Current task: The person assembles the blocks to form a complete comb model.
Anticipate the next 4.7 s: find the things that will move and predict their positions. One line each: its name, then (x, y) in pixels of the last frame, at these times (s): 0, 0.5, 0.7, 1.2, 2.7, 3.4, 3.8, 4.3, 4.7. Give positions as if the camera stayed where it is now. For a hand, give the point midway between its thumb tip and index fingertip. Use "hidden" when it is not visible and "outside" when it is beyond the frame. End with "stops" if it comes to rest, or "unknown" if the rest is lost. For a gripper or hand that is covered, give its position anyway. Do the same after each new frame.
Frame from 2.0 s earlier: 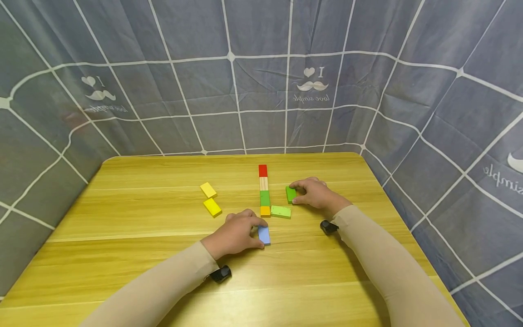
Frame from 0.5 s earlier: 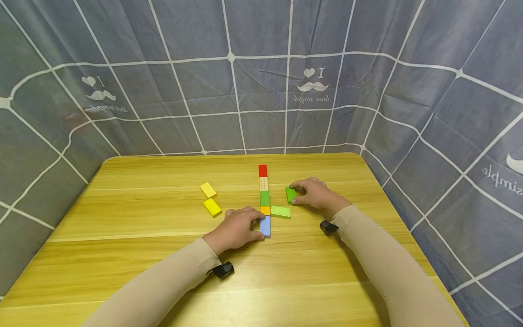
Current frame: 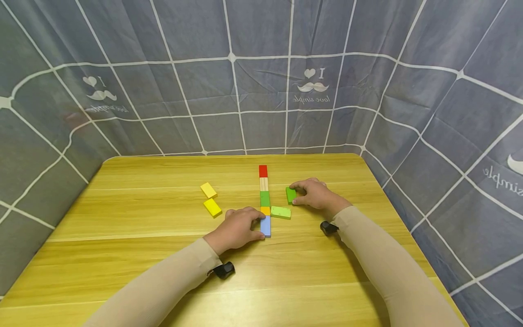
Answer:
left hand: (263, 227) (263, 227) (262, 227) (252, 222) (209, 212) stops

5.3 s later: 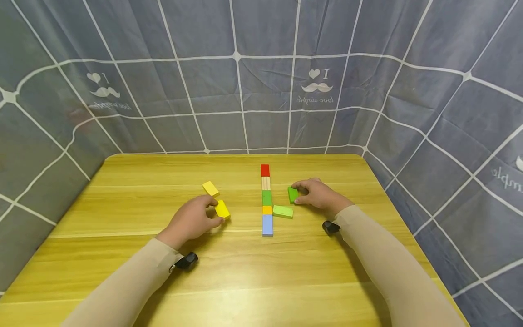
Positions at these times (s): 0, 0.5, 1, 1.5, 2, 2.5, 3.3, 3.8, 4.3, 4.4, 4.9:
bright yellow block: (222, 209) (241, 229) (254, 245) (260, 248) (264, 248) (266, 246) stops
left hand: (217, 213) (235, 233) (248, 247) (255, 251) (258, 251) (260, 249) (262, 249) (263, 249) (265, 235) (265, 229) (267, 222)

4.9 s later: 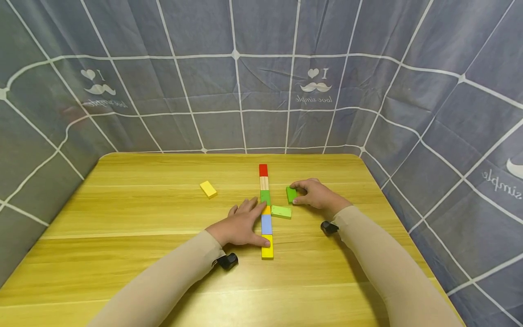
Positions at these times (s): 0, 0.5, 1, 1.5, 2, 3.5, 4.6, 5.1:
purple block: hidden hidden hidden (306, 187) (310, 186) (293, 169) (276, 168) (276, 168)
right hand: (288, 194) (288, 195) (289, 194) (296, 189) (309, 188) (293, 169) (277, 169) (276, 170)

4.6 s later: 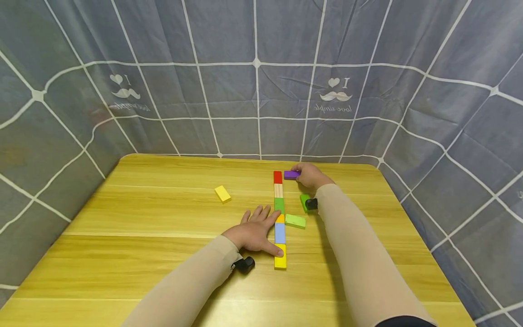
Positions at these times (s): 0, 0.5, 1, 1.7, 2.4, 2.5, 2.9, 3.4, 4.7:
right hand: (292, 176) (291, 177) (293, 177) (292, 177) (297, 176) (299, 179) (303, 195) (303, 201) (304, 205)

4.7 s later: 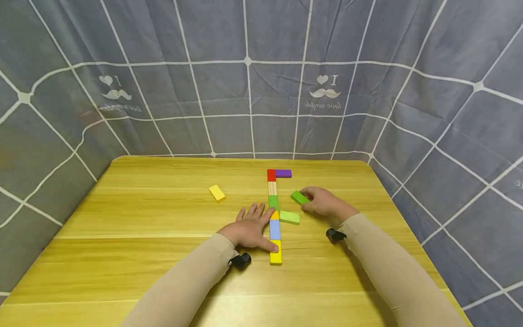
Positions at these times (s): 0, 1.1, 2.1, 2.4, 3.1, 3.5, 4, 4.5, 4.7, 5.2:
green block: (300, 198) (300, 194) (297, 185) (294, 185) (291, 186) (291, 185) (288, 184) stops
right hand: (298, 201) (300, 197) (298, 184) (293, 184) (291, 186) (294, 186) (291, 184) stops

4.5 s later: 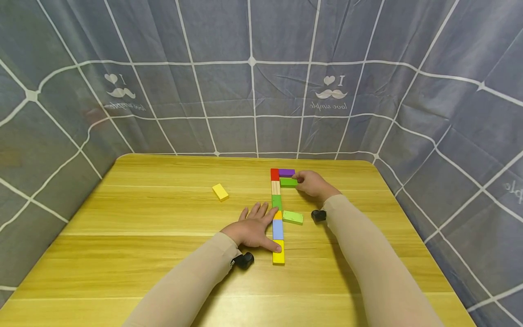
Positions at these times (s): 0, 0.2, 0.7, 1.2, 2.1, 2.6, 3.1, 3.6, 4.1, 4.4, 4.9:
right hand: (292, 183) (292, 183) (291, 184) (290, 184) (299, 185) (296, 202) (295, 215) (295, 220) stops

